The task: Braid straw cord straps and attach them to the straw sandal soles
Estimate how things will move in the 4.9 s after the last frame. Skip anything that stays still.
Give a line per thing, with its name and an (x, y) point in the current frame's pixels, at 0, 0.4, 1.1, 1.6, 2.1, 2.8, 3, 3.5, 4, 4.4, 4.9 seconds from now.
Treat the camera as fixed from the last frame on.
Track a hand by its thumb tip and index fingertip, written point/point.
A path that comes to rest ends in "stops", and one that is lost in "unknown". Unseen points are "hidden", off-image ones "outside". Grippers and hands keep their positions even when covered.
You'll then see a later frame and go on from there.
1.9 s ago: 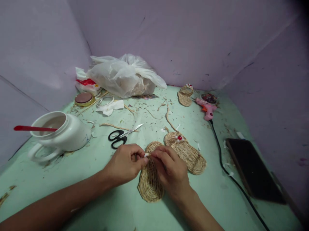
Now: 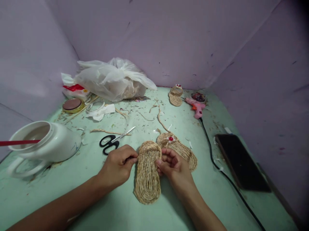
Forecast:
plain woven straw sandal sole with cord strap: (148, 173) (148, 174) (146, 176) (147, 175) (149, 174) (149, 175) (150, 174) (150, 174) (142, 187) (142, 191) (142, 190)
left hand: (134, 157)/(137, 161) (134, 157)/(137, 161) (132, 158)/(135, 159) (132, 158)/(136, 160) (135, 161)/(138, 164) (135, 161)/(138, 164) (134, 162)/(138, 165) (133, 162)/(139, 164) (145, 155)/(146, 157) (146, 158)/(145, 161) (145, 157)/(145, 160)
right hand: (155, 159)/(160, 153) (156, 160)/(160, 154) (154, 161)/(155, 155) (154, 161)/(156, 155) (157, 158)/(159, 155) (156, 158)/(158, 155) (157, 157)/(159, 154) (158, 158)/(161, 155) (151, 163)/(148, 162) (152, 163)/(145, 162) (153, 165)/(145, 162)

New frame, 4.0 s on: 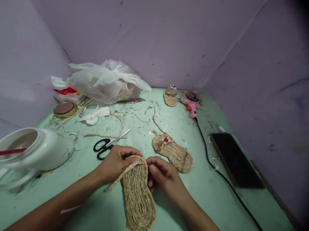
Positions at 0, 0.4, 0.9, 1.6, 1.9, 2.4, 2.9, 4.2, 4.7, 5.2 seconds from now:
plain woven straw sandal sole with cord strap: (138, 192) (137, 196) (137, 196) (145, 181) (144, 180) (145, 178) (146, 179) (143, 177) stops
left hand: (140, 159)/(141, 161) (141, 161)/(141, 164) (140, 161)/(141, 163) (127, 154)/(132, 155) (128, 160)/(132, 165) (134, 161)/(133, 161) (134, 163)/(134, 165) (131, 161)/(133, 164) (132, 161)/(135, 163) (132, 160)/(136, 165)
right hand: (146, 167)/(143, 165) (147, 166)/(140, 166) (148, 168)/(141, 165) (150, 161)/(152, 152) (150, 161)/(152, 152) (151, 159)/(153, 151) (152, 160)/(152, 151) (150, 158)/(149, 141) (146, 155)/(144, 151) (151, 159)/(142, 150)

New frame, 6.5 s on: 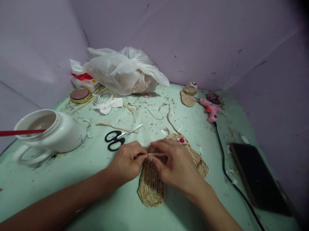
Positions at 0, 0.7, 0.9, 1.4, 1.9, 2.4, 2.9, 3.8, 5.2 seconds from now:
right hand: (156, 155)/(153, 151) (170, 159)/(166, 151) (170, 159)/(166, 151) (171, 160)/(166, 152) (169, 159)/(167, 151) (170, 160)/(167, 152) (169, 160)/(167, 152) (169, 160)/(167, 152) (165, 158)/(165, 149)

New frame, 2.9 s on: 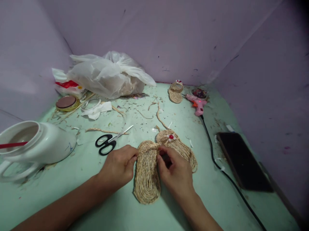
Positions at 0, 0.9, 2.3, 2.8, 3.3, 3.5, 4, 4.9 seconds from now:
plain woven straw sandal sole with cord strap: (147, 172) (147, 172) (147, 172) (147, 170) (152, 172) (150, 174) (147, 175) (142, 185)
left hand: (135, 156)/(139, 159) (133, 157)/(137, 159) (134, 156)/(137, 160) (134, 156)/(137, 159) (135, 156)/(135, 159) (137, 158)/(136, 159) (137, 157)/(137, 156) (129, 153)/(130, 155)
right hand: (161, 157)/(158, 149) (161, 157)/(158, 149) (156, 155)/(155, 147) (154, 162)/(159, 146) (156, 158)/(156, 145) (156, 162)/(156, 150) (151, 157)/(149, 133) (148, 156)/(148, 154)

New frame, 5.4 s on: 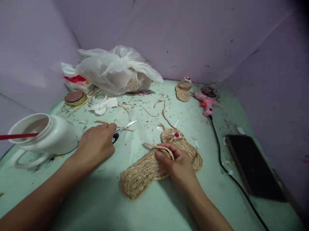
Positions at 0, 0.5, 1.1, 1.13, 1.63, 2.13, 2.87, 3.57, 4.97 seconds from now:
plain woven straw sandal sole with cord strap: (145, 171) (148, 162) (147, 161) (146, 161) (147, 162) (144, 164) (146, 161) (144, 163) (142, 170)
black-handled scissors: (116, 133) (127, 148) (139, 176) (139, 176) (139, 173) (141, 167) (122, 143) (110, 128) (110, 128)
left hand: (108, 139)/(114, 135) (120, 146)/(133, 145) (140, 178)/(148, 180) (140, 178)/(148, 179) (141, 176)/(147, 177) (138, 166)/(152, 176) unknown
right hand: (156, 152)/(158, 148) (161, 148)/(163, 145) (159, 149)/(164, 147) (159, 149)/(164, 147) (158, 150)/(164, 149) (157, 152)/(162, 152) (159, 149)/(163, 147) (159, 147)/(156, 146) (155, 160)/(151, 160)

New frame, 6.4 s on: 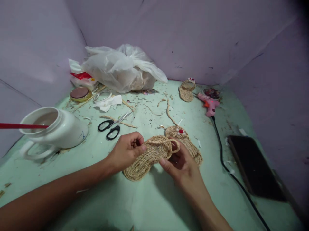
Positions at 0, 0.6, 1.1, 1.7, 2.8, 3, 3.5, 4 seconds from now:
plain woven straw sandal sole with cord strap: (148, 157) (146, 168) (150, 153) (161, 155) (161, 166) (161, 162) (158, 162) (155, 163)
left hand: (147, 148)/(143, 149) (148, 154)/(146, 156) (148, 145)/(142, 145) (153, 154)/(150, 152) (146, 148)/(150, 151) (144, 145)/(150, 146) (149, 149)/(149, 142) (151, 149)/(148, 137)
right hand: (161, 157)/(169, 137) (157, 154)/(155, 153) (164, 155)/(173, 138) (164, 150)/(169, 139) (165, 155)/(168, 142) (163, 152)/(168, 140) (161, 152)/(163, 140) (170, 146)/(166, 143)

